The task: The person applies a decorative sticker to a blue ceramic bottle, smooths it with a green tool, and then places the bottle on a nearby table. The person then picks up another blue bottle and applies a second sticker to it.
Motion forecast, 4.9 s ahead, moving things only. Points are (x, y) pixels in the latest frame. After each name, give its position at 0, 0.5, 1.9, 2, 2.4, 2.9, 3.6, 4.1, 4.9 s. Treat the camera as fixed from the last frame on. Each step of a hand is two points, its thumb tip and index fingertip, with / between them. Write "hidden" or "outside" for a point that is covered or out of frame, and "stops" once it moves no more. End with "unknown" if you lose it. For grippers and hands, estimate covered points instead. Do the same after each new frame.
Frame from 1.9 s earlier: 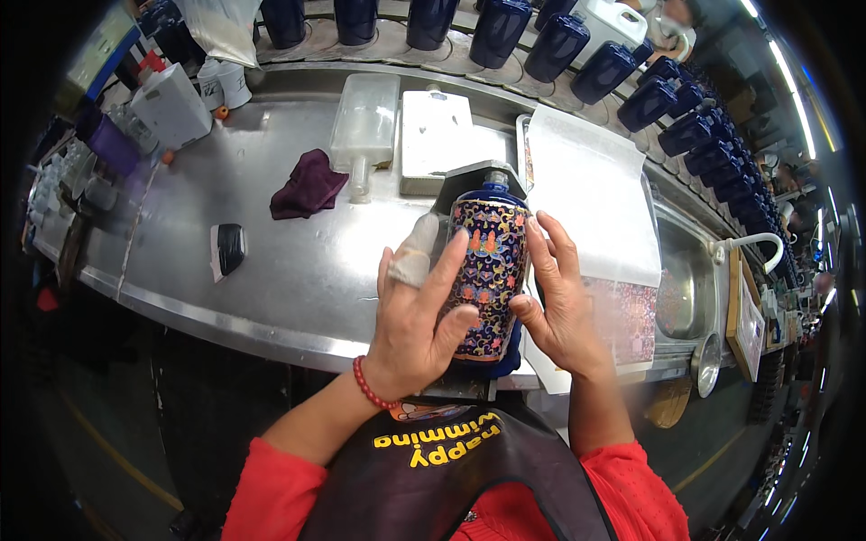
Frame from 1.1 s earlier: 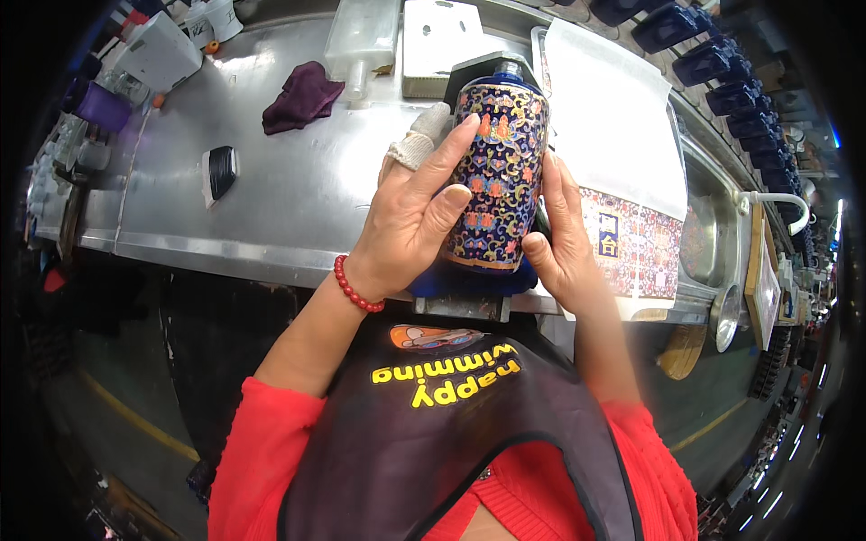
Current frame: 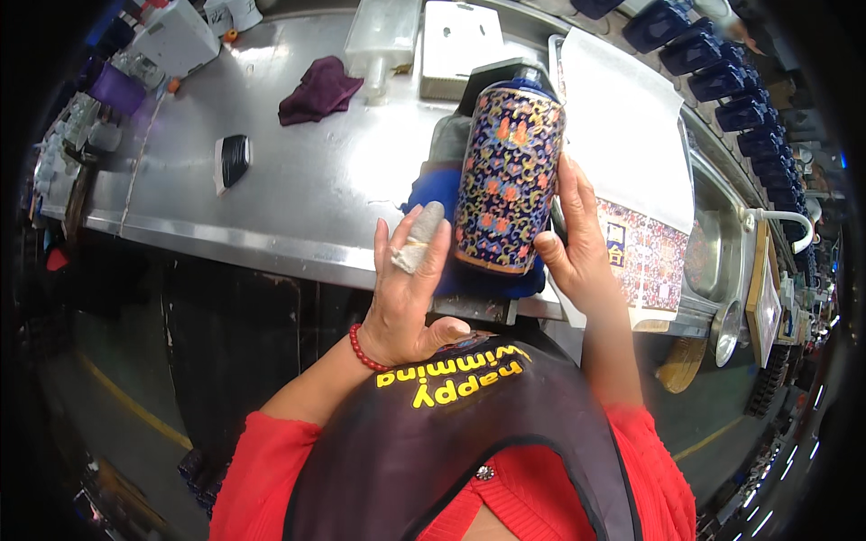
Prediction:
green scraper card: hidden hidden hidden hidden (570, 195) (554, 227) (549, 232) hidden hidden
left hand: (475, 338)/(445, 218) (476, 337)/(459, 239) (535, 191)/(523, 106) (535, 191)/(519, 103) (513, 232)/(478, 113) (491, 233)/(488, 152) (489, 248)/(473, 147) (498, 328)/(476, 208) (515, 214)/(508, 132)
right hand: (526, 238)/(559, 155) (527, 237)/(559, 154) (531, 192)/(557, 116) (536, 194)/(560, 118) (547, 211)/(568, 140) (526, 245)/(553, 164) (511, 253)/(550, 164) (511, 251)/(544, 171) (527, 203)/(557, 129)

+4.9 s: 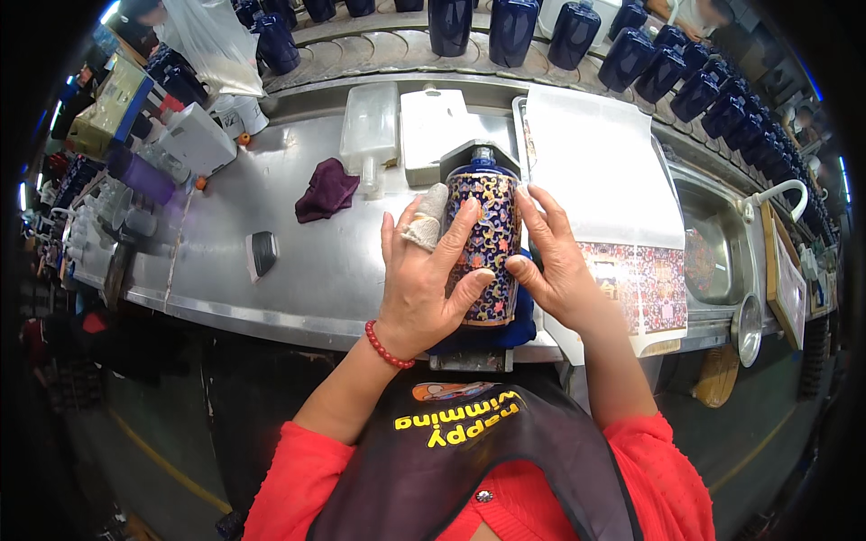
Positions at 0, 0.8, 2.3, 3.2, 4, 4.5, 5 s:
left hand: (490, 276)/(471, 208) (477, 321)/(458, 245) (466, 250)/(444, 181) (463, 250)/(440, 181) (465, 257)/(437, 183) (466, 260)/(436, 184) (470, 264)/(438, 178)
right hand: (503, 263)/(518, 193) (503, 274)/(523, 199) (513, 336)/(512, 293) (507, 353)/(501, 317) (500, 253)/(513, 193) (499, 243)/(514, 184) (494, 288)/(508, 221)

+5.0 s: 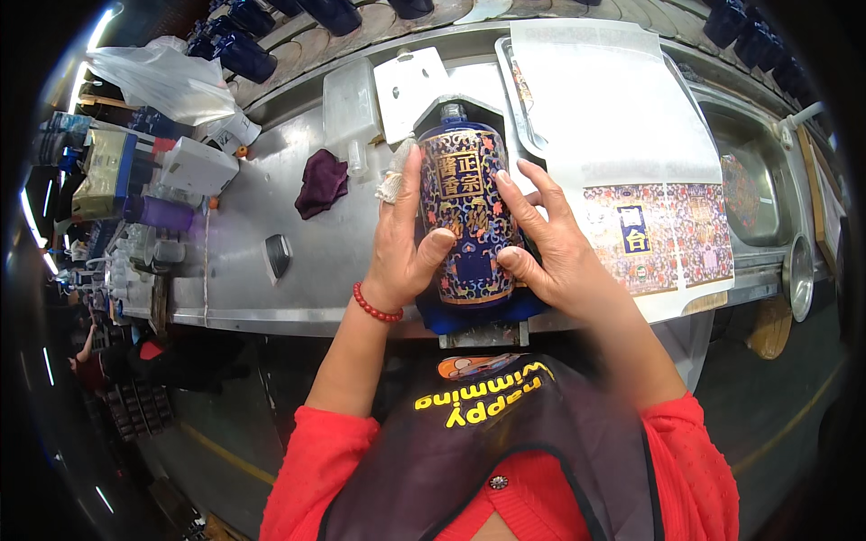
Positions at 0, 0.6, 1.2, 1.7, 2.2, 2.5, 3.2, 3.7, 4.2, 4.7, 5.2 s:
green scraper card: hidden hidden (532, 256) (554, 182) hidden hidden hidden hidden hidden hidden hidden
left hand: (455, 238)/(412, 149) (457, 234)/(412, 145) (459, 277)/(406, 157) (498, 302)/(451, 211) (484, 295)/(423, 217) (478, 293)/(437, 222) (484, 345)/(473, 276) (483, 325)/(472, 264) (483, 322)/(447, 211) (491, 261)/(437, 151) (490, 230)/(452, 134)
right hand: (494, 257)/(497, 179) (497, 288)/(506, 185) (496, 293)/(506, 180) (559, 200)/(535, 147) (531, 278)/(534, 211) (517, 299)/(515, 242) (514, 298)/(506, 246) (512, 298)/(504, 244) (515, 299)/(506, 248) (500, 230)/(503, 157) (490, 226)/(490, 150)

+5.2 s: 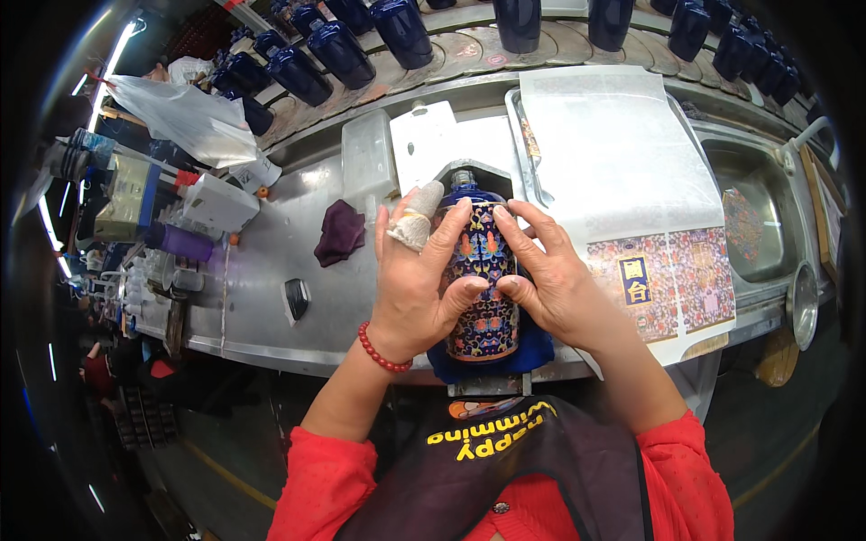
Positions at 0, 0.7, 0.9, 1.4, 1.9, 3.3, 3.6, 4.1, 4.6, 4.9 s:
green scraper card: hidden hidden hidden hidden hidden (541, 220) (518, 226) (500, 300) (544, 283) (523, 274)
left hand: (495, 293)/(462, 200) (494, 281)/(463, 201) (495, 284)/(465, 202) (501, 299)/(458, 202) (512, 323)/(463, 213) (508, 393)/(482, 295) (505, 371)/(470, 287) (450, 374)/(429, 302) (509, 394)/(489, 324) (487, 393)/(464, 322)
right hand: (497, 285)/(498, 214) (495, 286)/(497, 214) (495, 286)/(497, 212) (494, 287)/(498, 212) (493, 285)/(497, 210) (527, 234)/(529, 197) (517, 236)/(523, 216) (495, 306)/(480, 288) (536, 293)/(543, 279) (520, 294)/(520, 272)

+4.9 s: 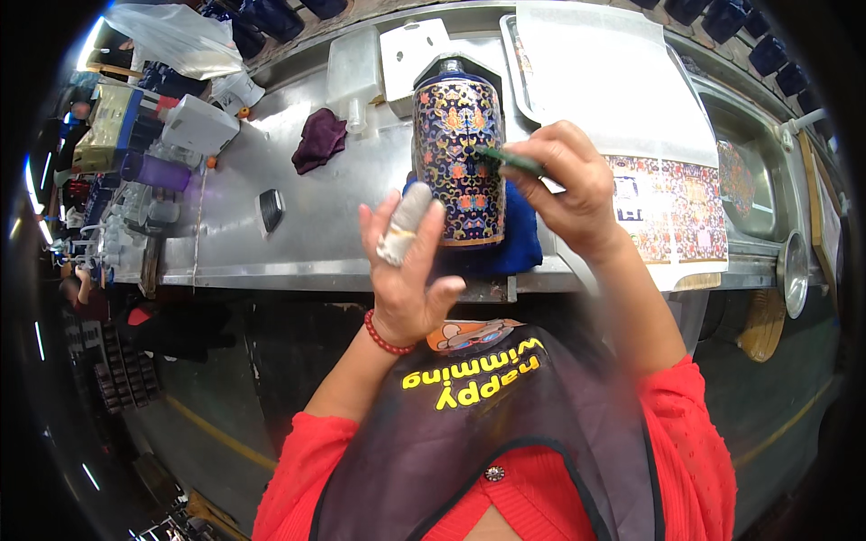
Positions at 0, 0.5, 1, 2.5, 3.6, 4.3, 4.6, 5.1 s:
green scraper card: (511, 161) (530, 214) (530, 179) hidden hidden hidden hidden (483, 210)
left hand: (470, 289)/(446, 210) (494, 300)/(470, 225) (474, 265)/(466, 210) (511, 252)/(446, 133) (525, 191)/(432, 70) (524, 233)/(449, 114) (517, 243)/(457, 130) (478, 248)/(434, 158)
right hand: (508, 184)/(509, 156) (521, 225)/(522, 197) (520, 196)/(523, 173) (508, 192)/(490, 135) (499, 196)/(487, 141) (500, 200)/(491, 137) (520, 195)/(501, 142) (488, 199)/(476, 181)

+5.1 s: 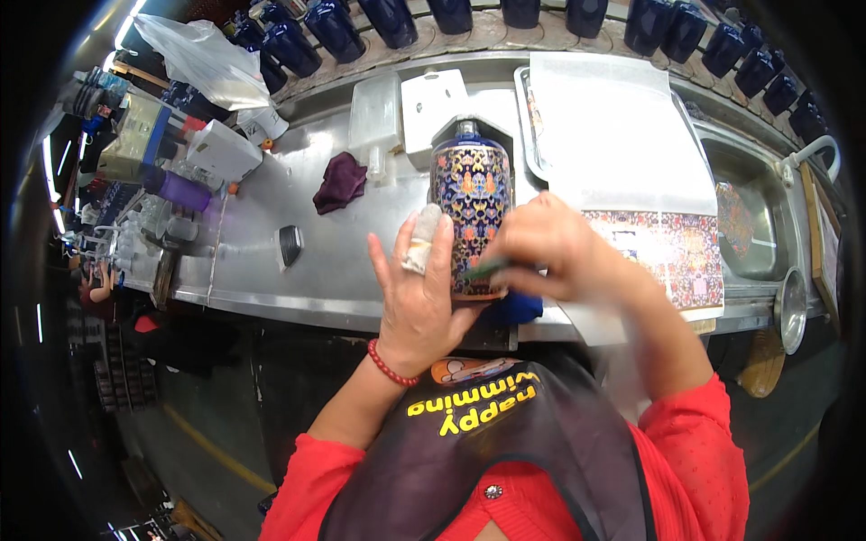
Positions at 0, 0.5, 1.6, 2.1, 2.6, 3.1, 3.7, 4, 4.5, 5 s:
green scraper card: (490, 268) (490, 225) (524, 254) (504, 226) (477, 289) (460, 288) (478, 195) (485, 191) (499, 250) (468, 253)
left hand: (484, 298)/(448, 217) (485, 300)/(428, 217) (485, 321)/(451, 261) (483, 304)/(442, 238) (484, 296)/(434, 226) (486, 299)/(436, 224) (482, 299)/(432, 224) (485, 299)/(432, 221) (487, 302)/(430, 220) (488, 303)/(432, 228)
right hand: (495, 257)/(484, 241) (509, 244)/(498, 226) (524, 260)/(528, 246) (524, 250)/(517, 232) (485, 273)/(485, 260) (499, 256)/(490, 248) (504, 205)/(500, 192) (505, 214)/(502, 204) (510, 287)/(505, 272) (474, 218)/(460, 199)

